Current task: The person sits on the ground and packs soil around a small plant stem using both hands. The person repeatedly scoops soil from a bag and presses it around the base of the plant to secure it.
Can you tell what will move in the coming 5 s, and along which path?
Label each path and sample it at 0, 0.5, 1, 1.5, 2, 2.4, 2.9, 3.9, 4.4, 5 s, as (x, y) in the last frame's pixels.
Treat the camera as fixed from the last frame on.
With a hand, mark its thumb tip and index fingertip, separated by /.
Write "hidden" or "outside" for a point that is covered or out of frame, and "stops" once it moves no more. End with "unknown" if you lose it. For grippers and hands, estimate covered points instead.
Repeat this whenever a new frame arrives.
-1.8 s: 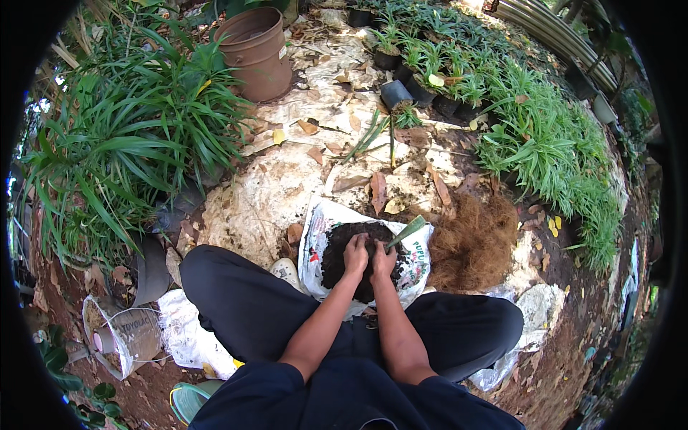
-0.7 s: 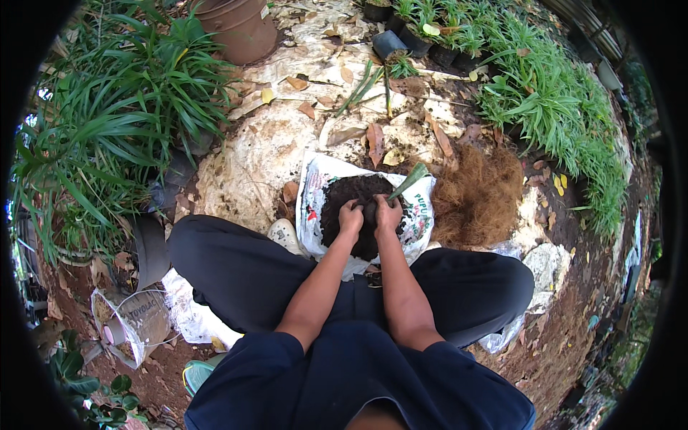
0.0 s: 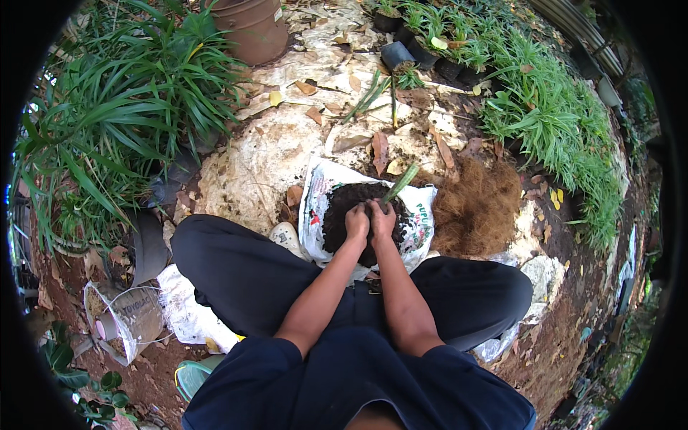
small green plant with soil ball: (384, 202) (387, 205) (396, 210) (397, 210) (386, 209) (379, 206) (384, 208) (385, 204) (398, 209) (393, 211)
left hand: (361, 204)/(369, 204) (365, 201)/(371, 202) (371, 225)/(362, 198) (368, 235)/(368, 217) (357, 222)/(356, 213) (357, 207)/(362, 209) (362, 208)/(367, 205) (363, 199)/(371, 200) (372, 236)/(371, 213) (363, 207)/(360, 210)
right hand: (370, 201)/(375, 201) (373, 200)/(376, 202) (384, 201)/(395, 206) (385, 201)/(392, 207) (373, 205)/(382, 206) (370, 205)/(376, 206) (370, 207)/(376, 206) (374, 202)/(380, 201) (386, 201)/(395, 205) (381, 206)/(389, 207)

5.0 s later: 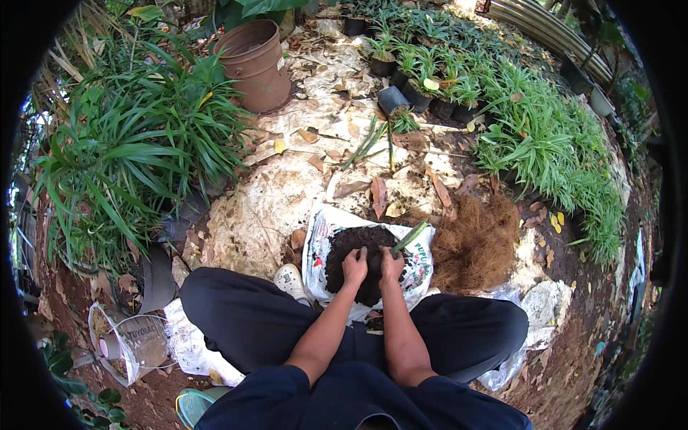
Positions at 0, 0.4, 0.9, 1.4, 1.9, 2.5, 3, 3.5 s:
left hand: (364, 249)/(362, 252) (365, 249)/(368, 248) (366, 245)/(371, 244) (370, 248)/(376, 246) (369, 251)/(369, 241) (370, 274)/(370, 257) (365, 258)/(365, 255) (365, 249)/(368, 251)

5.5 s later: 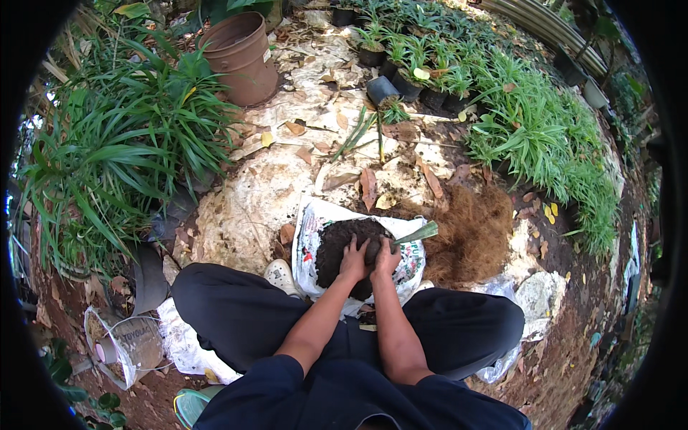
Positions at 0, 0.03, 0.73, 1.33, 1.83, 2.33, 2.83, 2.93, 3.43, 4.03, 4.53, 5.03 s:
small green plant with soil ball: (392, 243) (393, 243) (387, 243) (373, 241) (379, 240) (378, 240) (378, 238) (377, 239) (389, 244) (392, 245) (367, 240) (376, 240)
left hand: (365, 261)/(366, 239) (365, 262)/(366, 240) (358, 248)/(356, 242) (351, 243)/(358, 238) (358, 242)/(363, 238) (359, 239)/(363, 237) (359, 238)/(363, 235) (359, 237)/(364, 233) (354, 235)/(357, 227) (363, 260)/(363, 247) (352, 241)/(357, 239) (356, 239)/(363, 240)
right hand: (382, 237)/(385, 240) (382, 237)/(385, 240) (377, 239)/(381, 241) (363, 241)/(368, 240) (368, 240)/(369, 239) (367, 238)/(371, 239) (368, 235)/(374, 236) (367, 235)/(372, 234) (379, 237)/(384, 239) (381, 237)/(387, 240) (360, 244)/(369, 242) (365, 241)/(368, 241)

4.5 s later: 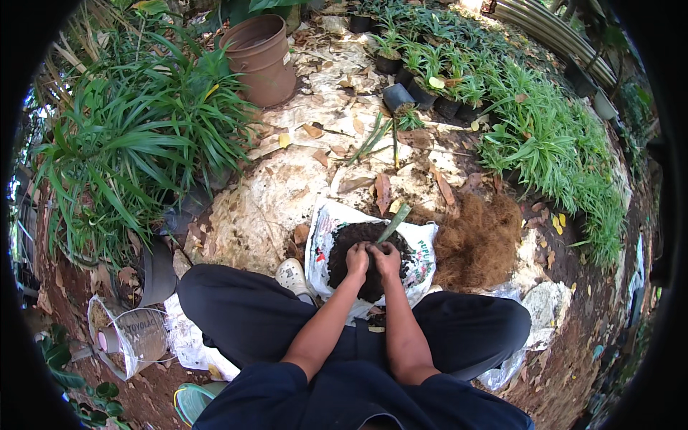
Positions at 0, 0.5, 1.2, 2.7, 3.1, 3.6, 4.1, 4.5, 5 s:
small green plant with soil ball: (380, 243) (388, 244) (391, 242) (408, 247) (405, 246) (394, 244) (388, 244) stops
left hand: (364, 244)/(370, 242) (369, 241)/(375, 243) (372, 243)/(377, 242) (376, 279)/(375, 242) (368, 272)/(371, 253) (364, 240)/(369, 239) stops
right hand: (373, 247)/(381, 245) (378, 244)/(381, 244) (379, 241)/(383, 242) (399, 237)/(404, 241) (396, 237)/(401, 240) (385, 241)/(389, 242) (376, 244)/(385, 242) (375, 241)/(381, 240) (379, 239)/(381, 240)

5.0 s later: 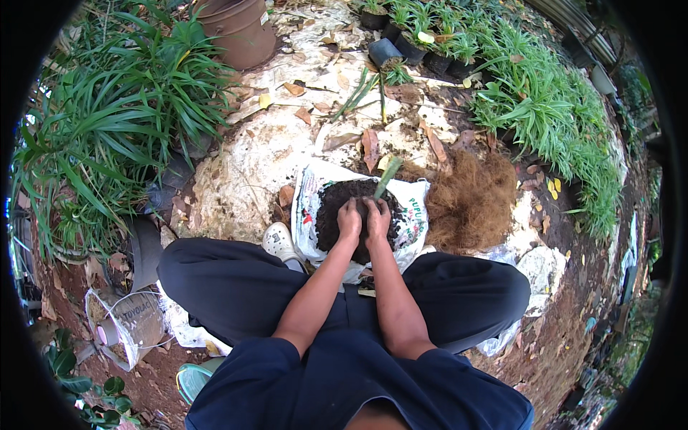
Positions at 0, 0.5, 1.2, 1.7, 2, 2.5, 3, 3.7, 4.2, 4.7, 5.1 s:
small green plant with soil ball: (375, 199) (377, 201) (395, 209) (380, 203) (380, 201) (377, 199) (386, 200) (385, 204) (400, 211) (393, 208) (378, 201)
left hand: (354, 198)/(363, 199) (357, 199)/(365, 199) (368, 231)/(369, 213) (354, 202)/(358, 201) (358, 203)/(362, 203) (360, 201)/(363, 199) (366, 202)/(368, 199) (365, 199)/(368, 195) (372, 227)/(373, 201) (365, 220)/(365, 211) (359, 201)/(364, 202)
right hand: (368, 197)/(370, 198) (367, 194)/(369, 199) (392, 196)/(388, 203) (371, 202)/(374, 202) (367, 200)/(373, 201) (367, 200)/(371, 200) (373, 197)/(376, 198) (376, 195)/(377, 200) (396, 198)/(400, 201) (386, 197)/(390, 201) (370, 200)/(375, 200)

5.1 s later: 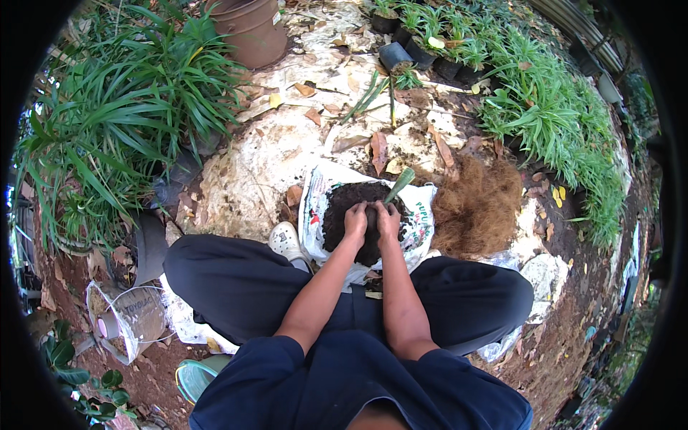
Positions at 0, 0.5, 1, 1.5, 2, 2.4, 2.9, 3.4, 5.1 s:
small green plant with soil ball: (385, 204) (385, 205) (383, 203) (378, 200) (392, 204) (394, 205) (397, 206) (382, 204) (406, 209)
left hand: (367, 203)/(371, 205) (364, 200)/(371, 200) (363, 203)/(367, 199) (361, 201)/(365, 195) (365, 205)/(362, 189) (362, 251)/(364, 213) (362, 222)/(361, 215) (363, 205)/(370, 203) (373, 233)/(378, 211)
right hand: (378, 203)/(382, 202) (373, 203)/(380, 201) (372, 201)/(377, 202) (370, 200)/(376, 202) (379, 196)/(392, 200) (384, 197)/(396, 202) (388, 199)/(396, 203) (373, 204)/(379, 203) (401, 201)/(402, 203)

